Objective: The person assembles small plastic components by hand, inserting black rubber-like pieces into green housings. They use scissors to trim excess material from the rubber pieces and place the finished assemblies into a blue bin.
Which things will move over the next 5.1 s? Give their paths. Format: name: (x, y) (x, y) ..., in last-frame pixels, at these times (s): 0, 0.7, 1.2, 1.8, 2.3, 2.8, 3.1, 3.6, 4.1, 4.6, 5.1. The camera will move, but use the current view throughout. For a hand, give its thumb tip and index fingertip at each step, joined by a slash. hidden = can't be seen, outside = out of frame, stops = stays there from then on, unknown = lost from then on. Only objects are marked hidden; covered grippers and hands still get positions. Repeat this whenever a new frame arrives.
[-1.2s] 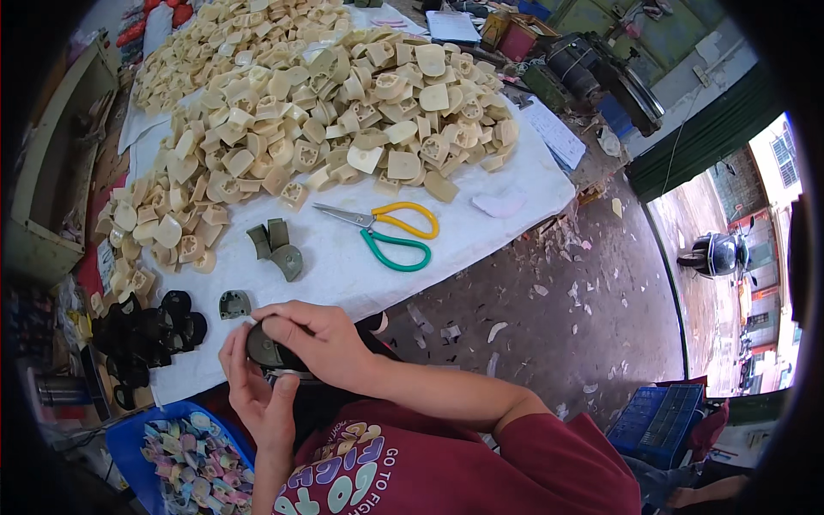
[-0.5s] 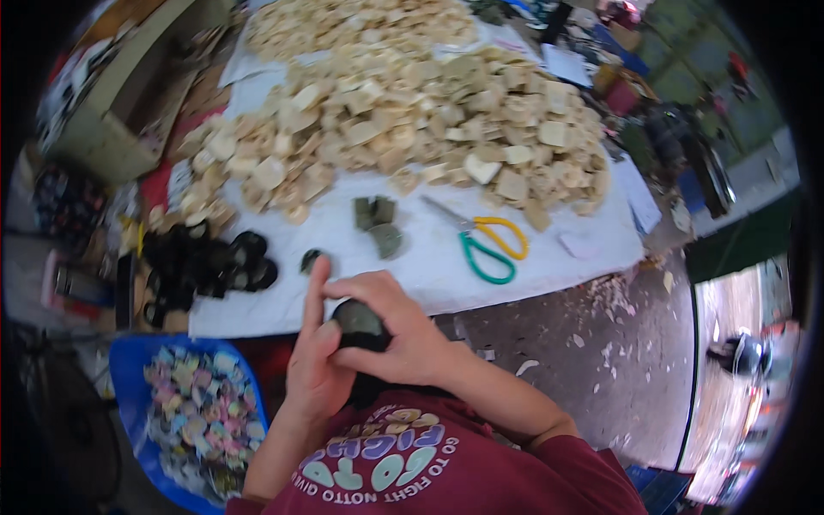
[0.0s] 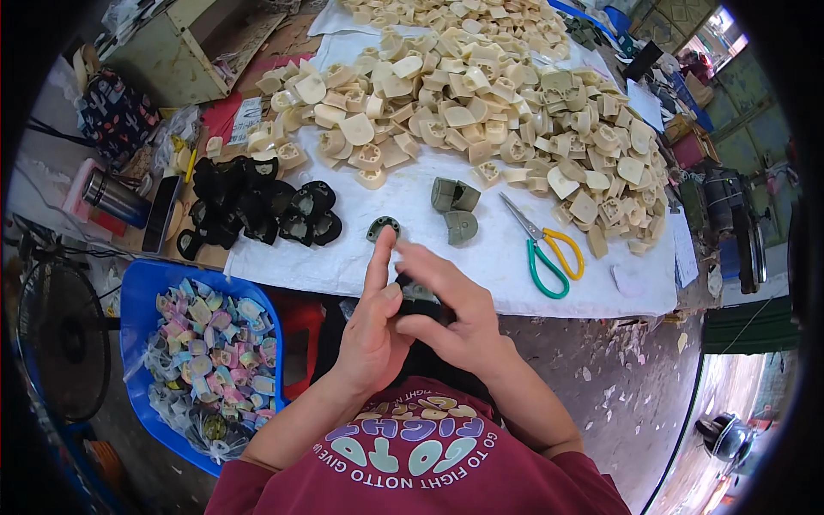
green housing wrapped in black fabric: (420, 296) (395, 289) (237, 134) (271, 137) stops
green plastic housing: (382, 229) (382, 229) (382, 229) (382, 229) (382, 229) (382, 229) (382, 229) (382, 229) (394, 232) (403, 309) (400, 312)
black fabric strip: hidden hidden hidden hidden hidden (387, 331) (387, 338) (578, 348) (493, 308) (426, 324) (423, 326)
left hand: (391, 287)/(388, 234) (381, 271)/(397, 262) (243, 142)/(236, 127) (283, 280)/(273, 254) (337, 338)/(334, 331) (383, 351)/(386, 341) (379, 340)/(385, 340) (357, 353)/(349, 345) (390, 242)/(395, 217) (396, 296)/(405, 272) (394, 325)/(399, 274)
right hand: (399, 318)/(402, 265) (399, 279)/(385, 262) (391, 297)/(386, 284) (371, 347)/(380, 336) (374, 338)/(381, 332) (393, 340)/(391, 341) (405, 338)/(399, 337) (606, 336)/(594, 330) (497, 308)/(494, 293) (435, 320)/(433, 268) (431, 325)/(433, 273)

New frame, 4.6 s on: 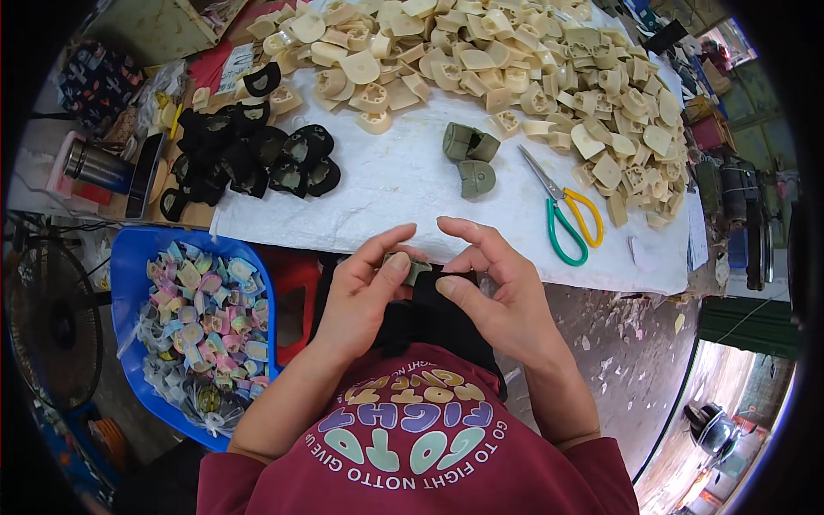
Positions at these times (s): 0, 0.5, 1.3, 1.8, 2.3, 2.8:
green plastic housing: (409, 270) (407, 274) (391, 263) (389, 257) (431, 289) (429, 271)
black fabric strip: (438, 288) (434, 291) (427, 279) (431, 275) (498, 258) (489, 260)
left hand: (402, 255)/(413, 227) (400, 290)/(406, 230) (404, 286)/(398, 222) (409, 276)/(390, 213) (436, 320)/(418, 238) (441, 306)/(408, 224)
right hand: (447, 284)/(447, 223) (443, 290)/(447, 229) (448, 291)/(467, 235) (435, 327)/(432, 301) (479, 273)/(463, 259) (461, 271)/(457, 254)

